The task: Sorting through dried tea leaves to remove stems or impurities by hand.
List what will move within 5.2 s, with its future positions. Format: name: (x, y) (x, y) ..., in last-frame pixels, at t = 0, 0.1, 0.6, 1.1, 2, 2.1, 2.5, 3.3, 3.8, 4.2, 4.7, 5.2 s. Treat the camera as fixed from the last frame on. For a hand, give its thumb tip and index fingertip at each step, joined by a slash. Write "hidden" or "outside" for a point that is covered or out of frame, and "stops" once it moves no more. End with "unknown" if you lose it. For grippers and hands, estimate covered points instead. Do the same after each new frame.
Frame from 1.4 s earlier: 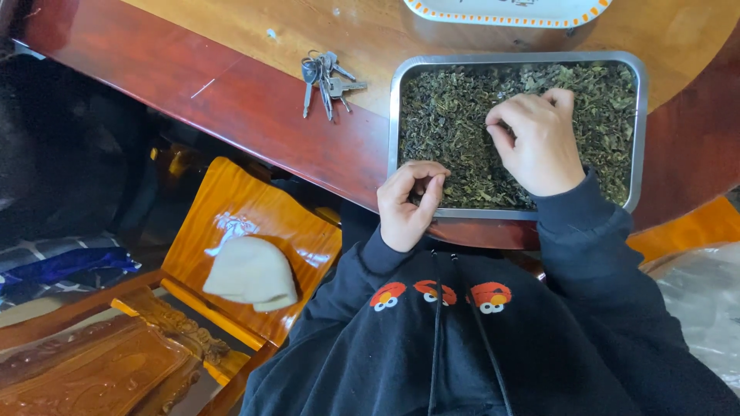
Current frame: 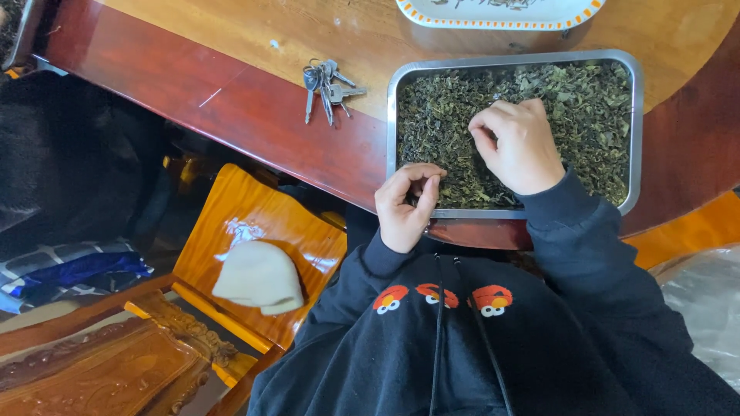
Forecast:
small tea stem: hidden hidden hidden hidden (425, 127) (425, 119) outside hidden hidden hidden hidden hidden
left hand: (436, 176)/(440, 177) (435, 175)/(440, 176) (437, 147)/(441, 143) (435, 134)/(440, 137) (418, 125)/(424, 124) (417, 115)/(423, 114) outside (450, 112)/(451, 111) (444, 131)/(442, 134) (441, 128)/(443, 128) (445, 127)/(447, 128) (440, 129)/(439, 131)
right hand: (477, 128)/(474, 132) (477, 129)/(474, 132) (475, 130)/(474, 130) (477, 127)/(478, 125) (535, 3)/outside (509, 48)/(511, 51) (508, 85)/(508, 77) (522, 90)/(523, 80) (470, 118)/(470, 115) (478, 106)/(476, 108) (458, 122)/(457, 128) outside/(529, 3)

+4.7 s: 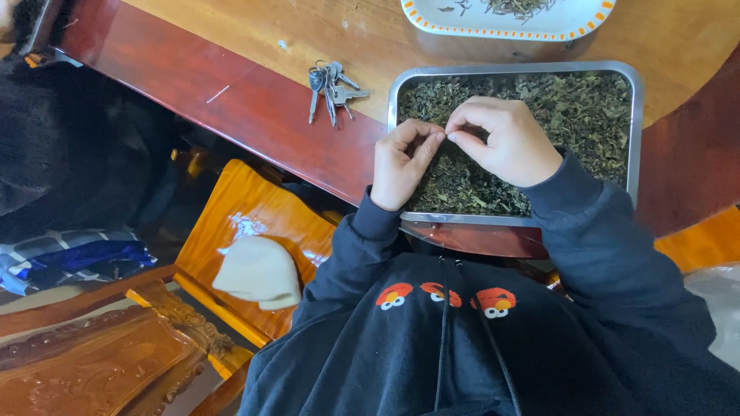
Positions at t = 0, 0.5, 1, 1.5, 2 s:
right hand: (454, 127)/(452, 133) (518, 9)/(528, 13) (460, 128)/(470, 128) (466, 127)/(465, 132) (489, 116)/(478, 115)

